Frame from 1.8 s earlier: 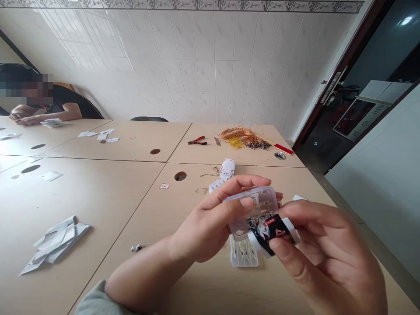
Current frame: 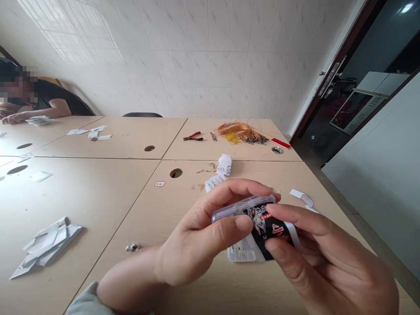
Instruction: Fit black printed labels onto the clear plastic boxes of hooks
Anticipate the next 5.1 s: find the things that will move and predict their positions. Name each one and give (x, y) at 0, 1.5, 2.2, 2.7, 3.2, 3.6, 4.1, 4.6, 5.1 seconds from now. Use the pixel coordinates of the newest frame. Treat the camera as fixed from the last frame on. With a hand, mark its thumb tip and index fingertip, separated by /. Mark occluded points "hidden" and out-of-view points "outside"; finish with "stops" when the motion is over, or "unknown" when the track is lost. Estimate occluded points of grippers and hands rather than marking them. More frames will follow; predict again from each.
clear plastic hook box: (243, 210) (242, 211) (242, 212) (242, 212) (231, 201) (232, 198) (249, 198) (238, 204) (247, 211)
black printed label: (270, 229) (269, 231) (270, 231) (270, 235) (256, 212) (260, 201) (261, 215) (272, 217) (268, 225)
left hand: (252, 218)/(271, 197) (251, 218)/(272, 198) (250, 218)/(272, 200) (249, 212)/(270, 199) (237, 185)/(245, 176) (235, 181)/(243, 160) (249, 212)/(258, 163) (258, 237)/(259, 163) (242, 222)/(274, 187)
right hand: (262, 237)/(266, 213) (263, 239)/(268, 215) (263, 239)/(269, 211) (259, 244)/(267, 205) (277, 223)/(273, 192) (258, 199)/(269, 182) (271, 204)/(268, 184) (274, 207)/(275, 186) (265, 224)/(269, 202)

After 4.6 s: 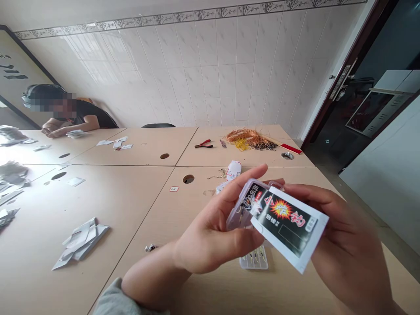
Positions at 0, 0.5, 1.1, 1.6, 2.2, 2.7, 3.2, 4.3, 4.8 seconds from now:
clear plastic hook box: (249, 206) (258, 214) stops
black printed label: (281, 217) (278, 227) (282, 234) (277, 230) stops
left hand: (269, 236)/(267, 168) (253, 225)/(283, 191) (258, 225)/(277, 188) (270, 229)/(284, 191) (266, 227)/(286, 194) (265, 226)/(285, 194) (269, 226)/(289, 195) stops
right hand: (284, 210)/(284, 189) (276, 226)/(278, 205) (276, 220)/(289, 224) (270, 222)/(270, 216) (271, 223)/(269, 211) (271, 219)/(269, 213) (271, 221)/(271, 214) (271, 222)/(270, 214) (270, 220)/(268, 211)

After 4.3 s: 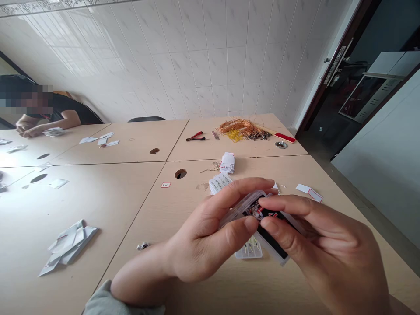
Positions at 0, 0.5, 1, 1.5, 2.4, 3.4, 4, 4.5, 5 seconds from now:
clear plastic hook box: (244, 208) (245, 209) (244, 208) (244, 208) (245, 208) (247, 205) (242, 215) (246, 215) (250, 228)
black printed label: (266, 223) (266, 224) (266, 223) (265, 223) (266, 224) (267, 225) (265, 216) (264, 228) (276, 232)
left hand: (258, 222)/(278, 186) (258, 222)/(277, 188) (258, 220)/(278, 187) (258, 219)/(279, 188) (258, 218)/(278, 189) (257, 211)/(281, 189) (248, 199)/(258, 173) (254, 205)/(273, 185) (249, 248)/(273, 182)
right hand: (259, 217)/(258, 209) (259, 214)/(257, 206) (259, 215)/(257, 207) (259, 216)/(257, 207) (260, 216)/(255, 209) (263, 221)/(261, 206) (273, 204)/(268, 190) (274, 210)/(269, 199) (279, 214)/(278, 196)

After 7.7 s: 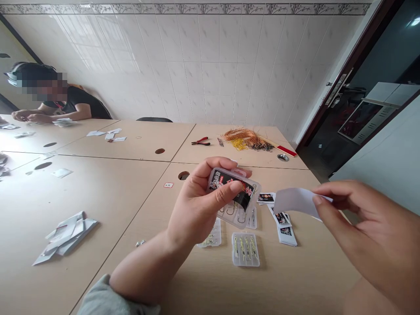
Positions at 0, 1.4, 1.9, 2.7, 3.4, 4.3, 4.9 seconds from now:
clear plastic hook box: (232, 198) (175, 203) stops
black printed label: (232, 188) (178, 198) stops
white label backing paper: hidden (269, 189) (261, 184) (251, 173) stops
clear plastic hook box: (223, 183) (223, 183) (230, 196) (211, 193) (242, 215) (216, 194) (231, 215)
left hand: (243, 180)/(234, 168) (215, 201)/(211, 179) (229, 200)/(226, 174) (229, 195)/(225, 167) (234, 216)/(246, 189) (212, 181)/(216, 178) (223, 191)/(229, 173)

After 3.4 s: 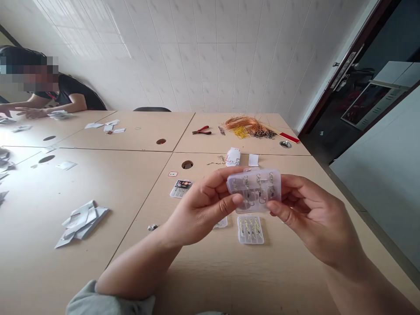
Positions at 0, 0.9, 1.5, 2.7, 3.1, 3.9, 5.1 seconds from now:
clear plastic hook box: (255, 191) (222, 170) (232, 182) (245, 199) (241, 200) (242, 184) (247, 202)
black printed label: (281, 199) (281, 199) (285, 196) (264, 213) (272, 207) (263, 214) (281, 215)
left hand: (242, 196)/(254, 170) (219, 165)/(223, 162) (230, 174)/(235, 157) (251, 198)/(251, 217) (254, 218)/(255, 222) (250, 193)/(244, 196) (259, 215)/(258, 212)
right hand: (264, 201)/(263, 184) (299, 172)/(297, 174) (279, 192)/(281, 189) (268, 209)/(264, 192) (277, 206)/(274, 181) (264, 217)/(260, 201) (285, 207)/(295, 200)

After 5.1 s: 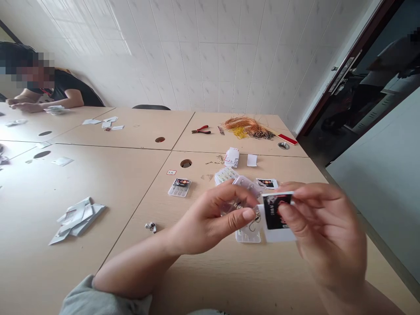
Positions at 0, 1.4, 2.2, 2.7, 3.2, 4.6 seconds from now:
clear plastic hook box: (245, 199) (244, 208) stops
black printed label: (278, 212) (267, 231) (264, 227) stops
left hand: (257, 212)/(255, 210) (257, 219)/(273, 193) (253, 217)/(270, 194) (254, 216)/(269, 196) (251, 216)/(271, 194) (251, 210)/(269, 197)
right hand: (282, 205)/(292, 198) (273, 224)/(261, 212) (268, 226)/(254, 210) (271, 225)/(257, 208) (266, 223)/(254, 207) (266, 221)/(256, 205)

